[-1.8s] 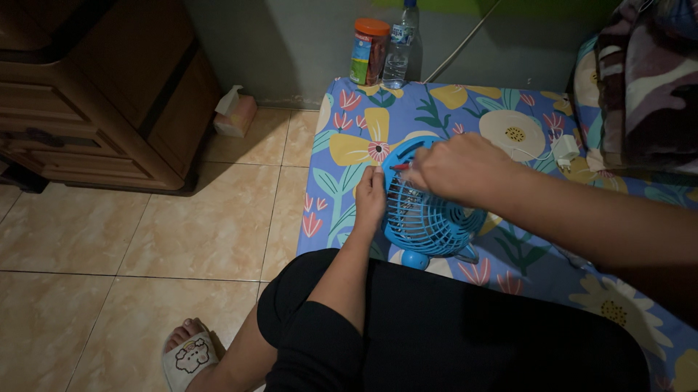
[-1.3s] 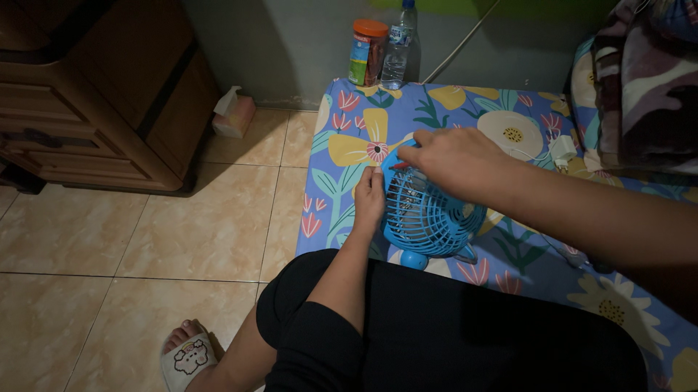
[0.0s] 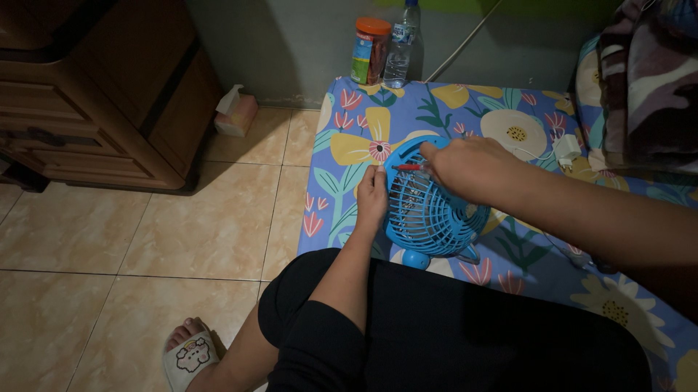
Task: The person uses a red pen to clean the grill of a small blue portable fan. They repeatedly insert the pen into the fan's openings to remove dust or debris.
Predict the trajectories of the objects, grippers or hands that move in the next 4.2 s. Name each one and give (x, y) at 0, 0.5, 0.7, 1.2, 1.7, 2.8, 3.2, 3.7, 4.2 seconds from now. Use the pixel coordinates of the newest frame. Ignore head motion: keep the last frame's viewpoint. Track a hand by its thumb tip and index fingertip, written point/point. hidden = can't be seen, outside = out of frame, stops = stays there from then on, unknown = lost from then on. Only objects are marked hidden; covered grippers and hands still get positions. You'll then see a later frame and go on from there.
red and clear pen-style screwdriver: (422, 168) (419, 161) (423, 163) (426, 166) (432, 169) (426, 243) (421, 234) (417, 229) (416, 223)
right hand: (433, 172)/(437, 159) (438, 180)/(433, 156) (451, 171)/(446, 153) (460, 175)/(437, 158) (453, 180)/(453, 165) (439, 260)/(444, 261) (430, 245)/(437, 242) (427, 239)/(437, 241) (418, 231)/(434, 239)

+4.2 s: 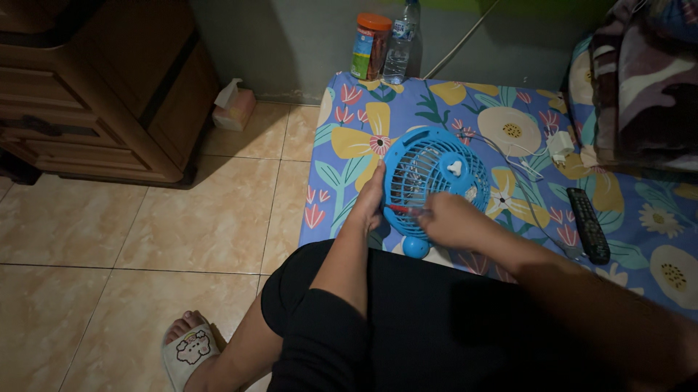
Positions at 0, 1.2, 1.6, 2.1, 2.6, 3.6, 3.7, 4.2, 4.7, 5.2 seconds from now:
red and clear pen-style screwdriver: (413, 210) (393, 210) (406, 202) (393, 204) (397, 210) (403, 209) (408, 208) (397, 206) (405, 206) (403, 206)
right hand: (416, 217)/(431, 226) (402, 232)/(398, 224) (423, 208)/(416, 189) (416, 214)/(401, 202) (412, 227)/(415, 221) (426, 222)/(424, 212) (413, 227)/(425, 214) (420, 222)/(399, 206) (428, 218)/(430, 213) (410, 213)/(395, 205)

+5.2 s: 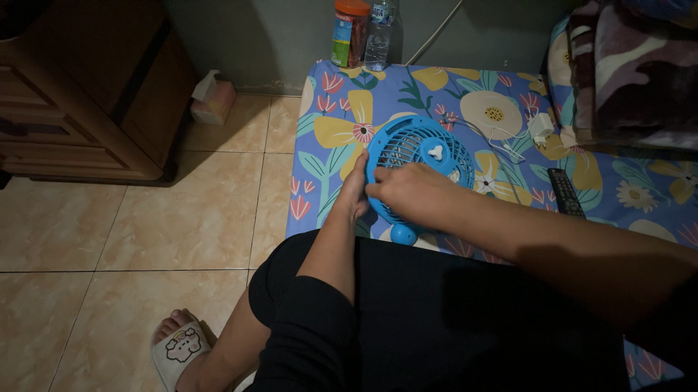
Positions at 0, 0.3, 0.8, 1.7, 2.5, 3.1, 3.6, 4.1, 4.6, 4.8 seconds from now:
right hand: (393, 200)/(378, 193) (409, 199)/(409, 196) (409, 203)/(403, 188) (413, 204)/(387, 185) (405, 205)/(388, 188) (406, 204)/(404, 189) (396, 210)/(418, 200) (413, 211)/(407, 195) (396, 201)/(415, 201) (413, 218)/(402, 195)

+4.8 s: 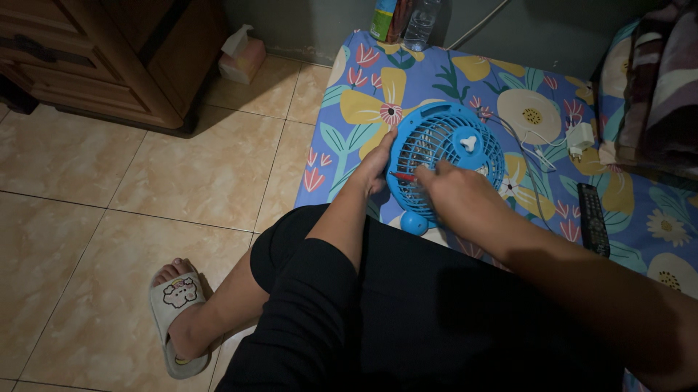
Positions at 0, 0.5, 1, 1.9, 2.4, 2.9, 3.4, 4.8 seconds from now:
red and clear pen-style screwdriver: (417, 179) (423, 183) (425, 180) (435, 186) (428, 186) stops
right hand: (435, 206)/(427, 180) (420, 204)/(450, 197) (447, 204)/(432, 179) (445, 196)/(458, 198) (436, 194)/(449, 195) (435, 193)/(450, 196) (430, 198)/(443, 188) (442, 207)/(432, 187)

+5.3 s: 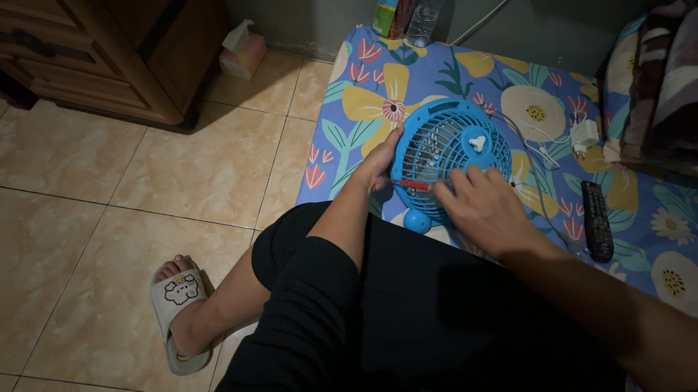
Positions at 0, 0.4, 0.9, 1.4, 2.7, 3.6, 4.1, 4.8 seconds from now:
small blue portable fan: (450, 162) (449, 163) (453, 162) (457, 164) (454, 163) (452, 165) (416, 132) (415, 136)
red and clear pen-style screwdriver: (430, 187) (439, 166) (400, 159) (385, 152) (453, 148) (477, 163) (496, 204) (487, 206)
left hand: (400, 122)/(413, 136) (400, 126)/(420, 139) (400, 126)/(417, 142) (403, 127)/(411, 133) (403, 126)/(426, 140) (395, 124)/(405, 135) (358, 111)/(379, 116) (357, 113)/(378, 123)
right hand: (452, 201)/(445, 187) (422, 201)/(436, 197) (397, 181)/(410, 176) (400, 177)/(405, 170) (420, 182)/(431, 166) (445, 187)/(457, 193) (464, 219)/(467, 221) (461, 218)/(464, 221)

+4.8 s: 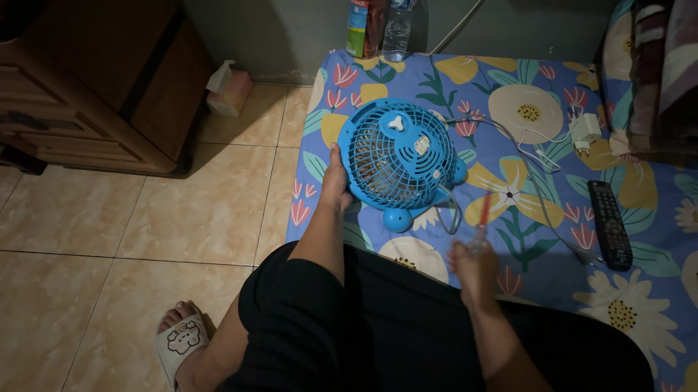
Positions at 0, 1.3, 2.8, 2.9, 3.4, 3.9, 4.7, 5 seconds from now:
small blue portable fan: (398, 158) (419, 162) stops
red and clear pen-style screwdriver: (482, 225) (412, 143) (404, 134) (409, 135) (411, 137) (416, 140) stops
left hand: (333, 144)/(360, 149) (362, 140)/(378, 139) stops
right hand: (456, 241)/(460, 244) (422, 150)/(433, 145) (426, 148)/(413, 121) (420, 152)/(431, 126) (435, 154)/(429, 134) (428, 144)/(440, 141) (427, 153)/(433, 148) (436, 162)/(434, 139)

